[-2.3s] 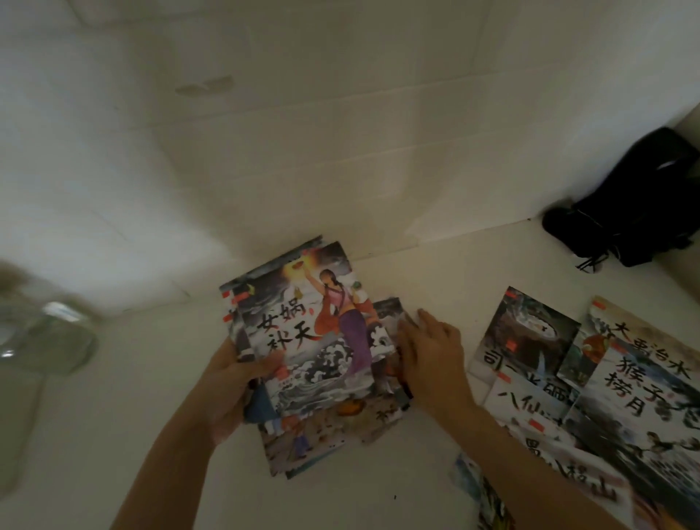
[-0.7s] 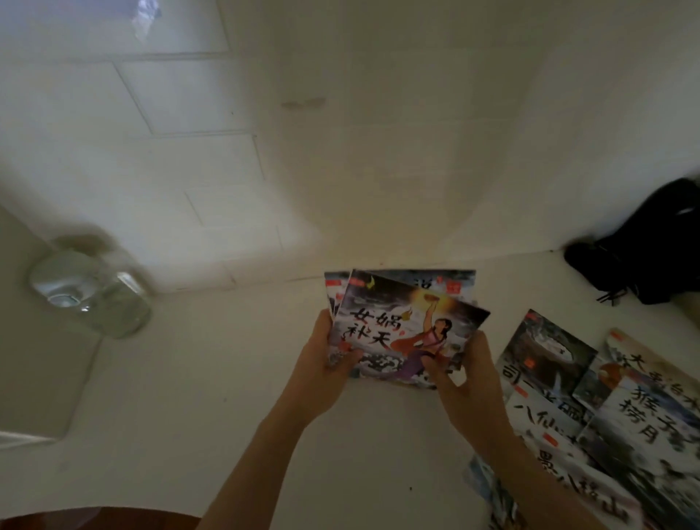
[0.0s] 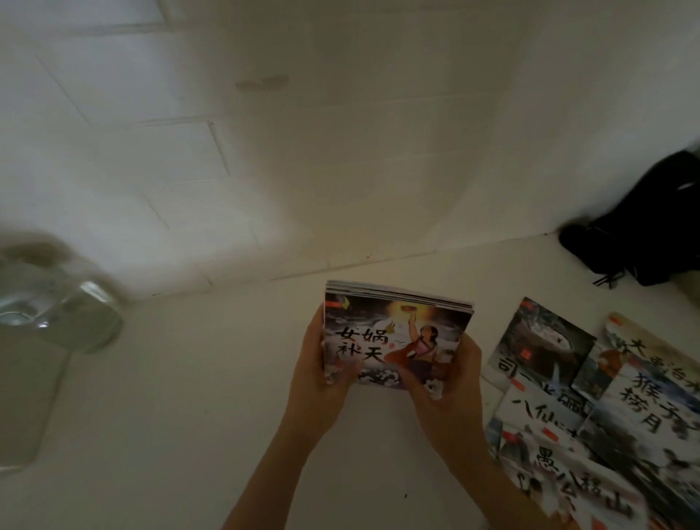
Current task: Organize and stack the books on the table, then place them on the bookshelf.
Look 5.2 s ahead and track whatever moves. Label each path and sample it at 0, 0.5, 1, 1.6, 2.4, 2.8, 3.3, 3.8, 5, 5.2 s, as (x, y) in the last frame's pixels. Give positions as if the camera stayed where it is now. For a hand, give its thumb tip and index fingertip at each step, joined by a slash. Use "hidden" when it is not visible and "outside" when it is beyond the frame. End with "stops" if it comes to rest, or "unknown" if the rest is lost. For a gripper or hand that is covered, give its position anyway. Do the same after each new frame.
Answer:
stack of picture books with goddess cover (女娲补天): (394, 341) (386, 315) hidden hidden hidden hidden hidden hidden hidden hidden
bunch of picture books with villagers cover (愚公移山): (569, 494) (569, 494) (569, 494) (569, 494) (569, 494) (569, 494) (569, 494) outside (444, 501) (497, 465)
left hand: (356, 355)/(324, 305) (349, 331)/(319, 286) unknown
right hand: (397, 366)/(442, 324) (398, 350)/(442, 305) unknown

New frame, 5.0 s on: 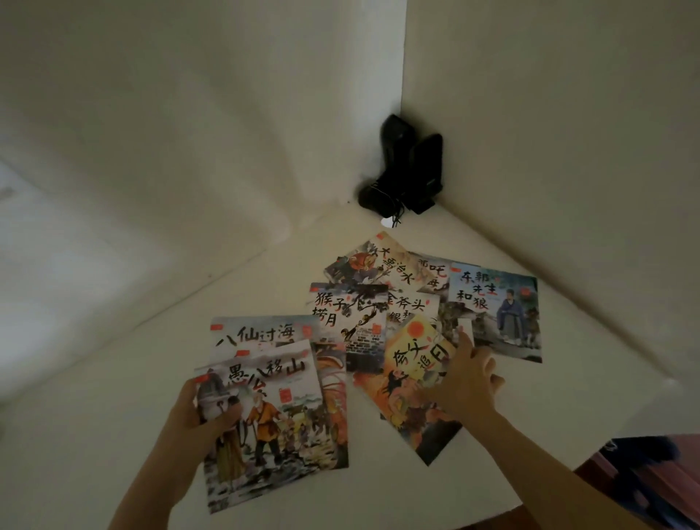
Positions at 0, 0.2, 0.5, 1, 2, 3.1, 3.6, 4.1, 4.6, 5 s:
bunch of picture books with villagers cover (愚公移山): (268, 424) (295, 382) (339, 357) (322, 367) (396, 440) hidden hidden hidden hidden hidden
picture books with orange sun cover (夸父追日): (418, 388) (417, 383) (441, 384) (379, 337) (405, 380) (392, 337) (394, 339) (365, 394) (365, 387) (365, 387)
stack of picture books with beige cover (大禹治水): (374, 268) (374, 268) (374, 268) (374, 268) (374, 268) (374, 268) (374, 268) (374, 268) (378, 274) (380, 286)
left hand: (245, 402)/(231, 377) (271, 368)/(261, 343) (319, 343)/(297, 336) (312, 325)/(291, 324) (381, 368)/(354, 340) (358, 318)/(350, 322) (362, 353)/(346, 330) (332, 373)/(312, 348) (379, 268)/(343, 252) (359, 279)/(327, 264)
right hand: (404, 387)/(463, 333) (391, 380)/(442, 323) (469, 364)/(471, 359) (413, 333)/(409, 333) (417, 373)/(428, 355) (433, 330)/(430, 323) (416, 356)/(428, 334) (406, 372)/(413, 364) (465, 312)/(516, 286) (431, 287)/(475, 271)

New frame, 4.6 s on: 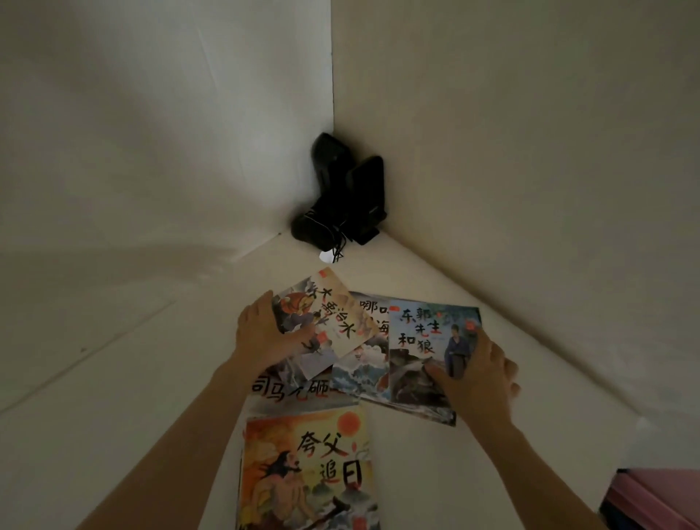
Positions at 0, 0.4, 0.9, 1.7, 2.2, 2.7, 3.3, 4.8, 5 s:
stack of picture books with beige cover (大禹治水): (319, 323) (323, 338) (321, 329) (308, 315) (315, 490) (314, 511) (302, 442) hidden hidden
left hand: (319, 319)/(274, 298) (296, 332)/(255, 315) (297, 340)/(285, 332) (280, 338)/(267, 315) (279, 506)/(254, 480) outside/(270, 519) (288, 465)/(244, 420) unknown
right hand: (425, 363)/(478, 326) (384, 336)/(432, 312) (351, 320)/(389, 307) (343, 328)/(352, 299) (346, 475)/(361, 444) (329, 492)/(363, 475) (317, 458)/(342, 406) unknown

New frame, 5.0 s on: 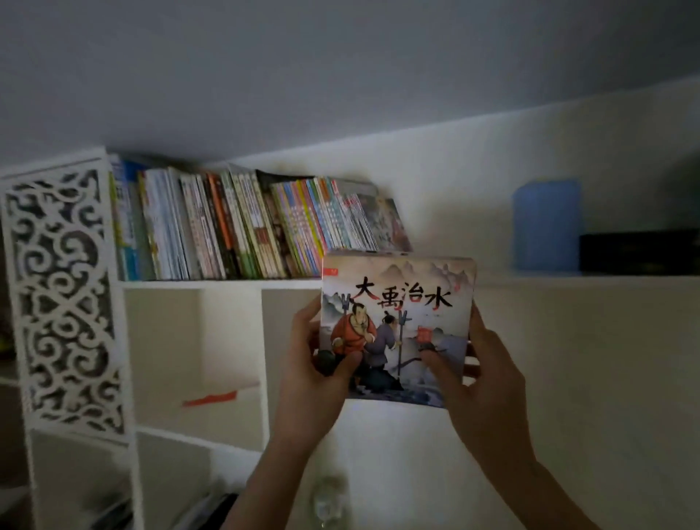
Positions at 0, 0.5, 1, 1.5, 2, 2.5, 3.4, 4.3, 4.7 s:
stack of picture books with goddess cover (女娲补天): (383, 224) (383, 224) (383, 224) (383, 224) (361, 237) (364, 237) (351, 223) hidden hidden
stack of picture books with beige cover (大禹治水): (396, 330) (410, 214) (386, 230) (371, 223) (366, 224) (362, 227) (295, 197) stops
left hand: (353, 358)/(329, 305) (403, 241)/(383, 209) (395, 255)/(369, 225) (387, 259)/(365, 234) (375, 268)/(353, 227) (369, 268)/(353, 218) (278, 255)/(260, 205) (266, 256)/(248, 203) (235, 177)/(225, 165)
right hand: (425, 355)/(454, 306) (437, 232)/(440, 210) (406, 247)/(414, 219) (387, 278)/(379, 231) (373, 268)/(376, 200) (370, 244)/(378, 209) (289, 258)/(286, 211) (268, 234)/(269, 175) (246, 210)/(252, 158)

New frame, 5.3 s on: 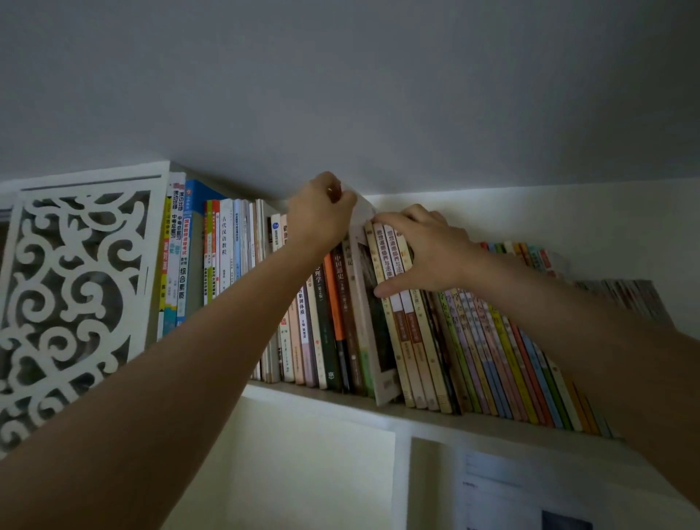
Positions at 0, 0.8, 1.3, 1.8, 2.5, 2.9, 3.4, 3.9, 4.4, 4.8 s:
white Reader magazine with bird cover: (372, 301) (365, 296) (335, 303) (167, 298) (174, 308) (177, 311) (189, 294) (190, 284) (231, 272) (250, 292)
left hand: (350, 189)/(346, 196) (373, 316)/(368, 293) (307, 305)/(289, 280) (142, 305)/(119, 279) (142, 321)/(125, 282) (138, 325)/(124, 283) (159, 305)/(144, 270) (164, 291)/(144, 259) (224, 269)/(205, 235) (264, 301)/(239, 276)
right hand: (372, 292)/(371, 212) (370, 290)/(370, 208) (371, 292)/(372, 211) (315, 244)/(320, 200) (272, 246)/(271, 219) (274, 244)/(273, 218) (262, 226)/(276, 223) (267, 225)/(282, 217) (273, 232)/(278, 211) (291, 261)/(287, 217)

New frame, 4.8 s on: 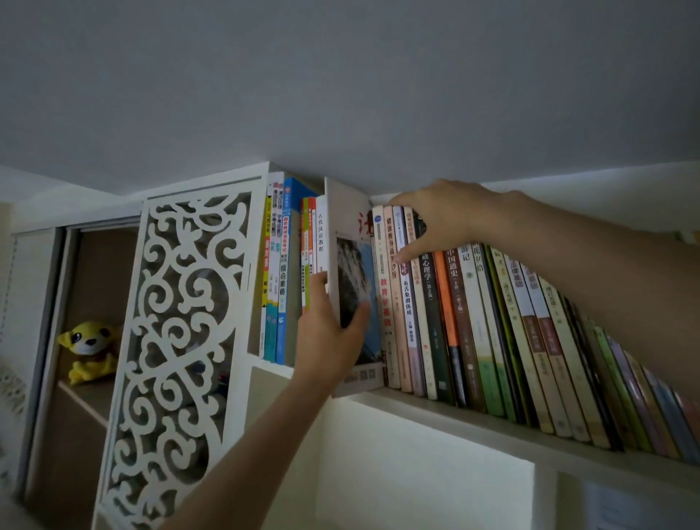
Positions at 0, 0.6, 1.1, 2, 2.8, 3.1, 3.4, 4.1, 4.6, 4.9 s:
white Reader magazine with bird cover: (352, 290) (366, 288) (366, 287) (386, 277) (386, 277) (386, 277) (386, 277) (386, 277) (386, 277) hidden
reptile encyclopedia with crocodile cover: (591, 372) (591, 372) (591, 372) (591, 372) (591, 372) (642, 318) outside (616, 334) (530, 329) (379, 322)
left hand: (367, 300)/(341, 273) (378, 321)/(359, 269) (386, 350)/(371, 258) (494, 249)/(457, 197) (565, 230)/(528, 199) (586, 239)/(551, 206) (561, 179)/(553, 173) (574, 326)/(545, 304) (436, 299)/(434, 292) (320, 300)/(318, 282)
right hand: (393, 258)/(386, 211) (397, 257)/(389, 212) (407, 271)/(396, 222) (558, 299)/(525, 229) (574, 310)/(546, 234) (576, 317)/(552, 232) (574, 318)/(555, 230) (568, 316)/(551, 221) (570, 310)/(554, 219) (499, 264)/(496, 208)

